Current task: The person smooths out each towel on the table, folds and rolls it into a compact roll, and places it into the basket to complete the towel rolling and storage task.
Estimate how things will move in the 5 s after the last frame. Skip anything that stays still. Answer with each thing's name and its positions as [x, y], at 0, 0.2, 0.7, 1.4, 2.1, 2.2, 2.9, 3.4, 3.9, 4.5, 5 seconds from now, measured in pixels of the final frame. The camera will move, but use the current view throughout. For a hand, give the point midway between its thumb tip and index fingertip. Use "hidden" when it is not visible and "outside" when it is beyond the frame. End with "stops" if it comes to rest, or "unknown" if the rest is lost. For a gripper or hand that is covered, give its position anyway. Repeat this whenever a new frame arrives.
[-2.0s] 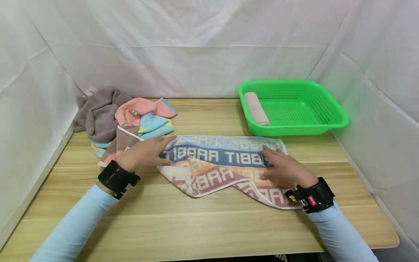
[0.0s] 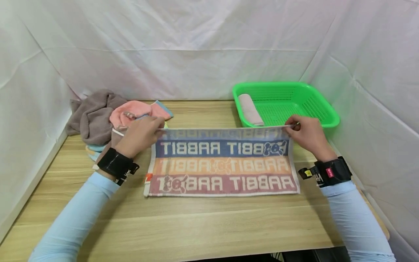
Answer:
striped RABBIT lettered towel: [223, 162] [222, 151] [222, 161] [222, 161] [232, 159] [241, 157] [230, 157] [220, 161] [218, 160] [215, 158] [212, 140]
left hand: [160, 132] [156, 127] [152, 168] [161, 166] [169, 163] [176, 162] [200, 163] [191, 150] [196, 154] [190, 148] [202, 153]
right hand: [287, 128] [292, 129] [292, 171] [283, 145] [297, 142] [307, 136] [228, 122] [197, 142] [210, 149] [220, 153] [216, 143]

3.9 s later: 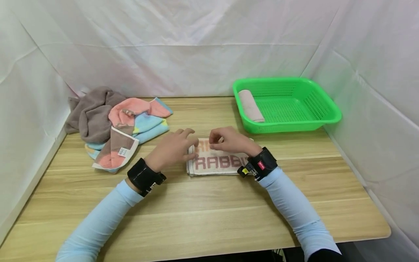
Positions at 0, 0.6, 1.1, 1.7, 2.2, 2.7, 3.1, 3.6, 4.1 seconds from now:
striped RABBIT lettered towel: [218, 158] [215, 156] [212, 138] [210, 133] stops
left hand: [196, 152] [190, 146] [202, 151] [202, 157] [205, 146] [202, 151] [199, 149] stops
right hand: [210, 147] [220, 151] [216, 141] [216, 162] [216, 148] [218, 151] [220, 149] [216, 147] [214, 147]

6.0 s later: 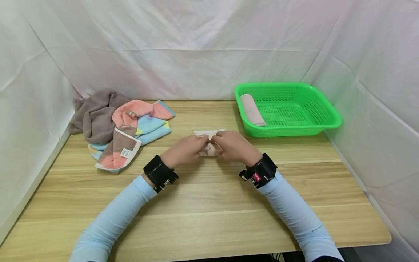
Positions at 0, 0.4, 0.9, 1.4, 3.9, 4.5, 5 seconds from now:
striped RABBIT lettered towel: [209, 143] [209, 145] [207, 149] [214, 151] [264, 109] [266, 112] [266, 112]
left hand: [203, 149] [206, 148] [206, 146] [205, 150] [209, 134] stops
right hand: [216, 148] [216, 146] [214, 150] [212, 147] [266, 113] [269, 117] [271, 116]

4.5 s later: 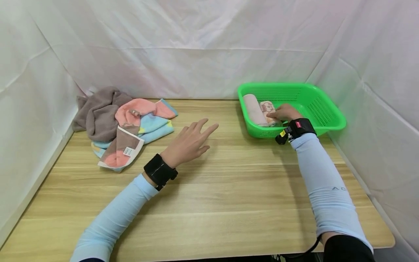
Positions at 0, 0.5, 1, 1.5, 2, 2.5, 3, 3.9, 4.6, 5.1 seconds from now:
pink and brown bear towel: [129, 128] [129, 128] [129, 128] [129, 128] [133, 128] [134, 129] [152, 125] [202, 148] [210, 162] [213, 175]
left hand: [212, 136] [211, 137] [206, 138] [195, 132] [127, 107] [126, 106] [161, 95] [196, 137] [170, 178] [173, 161]
right hand: [273, 118] [274, 117] [254, 108] [229, 135] [226, 139] [224, 143] [223, 141] [233, 136] [262, 179] [257, 167]

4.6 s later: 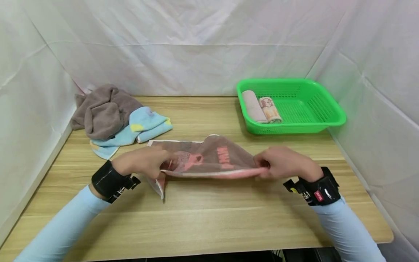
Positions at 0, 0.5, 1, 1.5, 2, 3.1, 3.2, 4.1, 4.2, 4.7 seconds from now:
pink and brown bear towel: [208, 159] [211, 173] [211, 172] [220, 170] [221, 170] [222, 153] [222, 155] [223, 159] stops
left hand: [169, 175] [172, 158] [174, 160] [182, 159] [169, 138] [158, 140] [157, 148] [163, 162] [163, 161] [166, 156]
right hand: [260, 176] [256, 164] [268, 161] [292, 154] [279, 143] [300, 141] [302, 146] [287, 152] [285, 150] [293, 145]

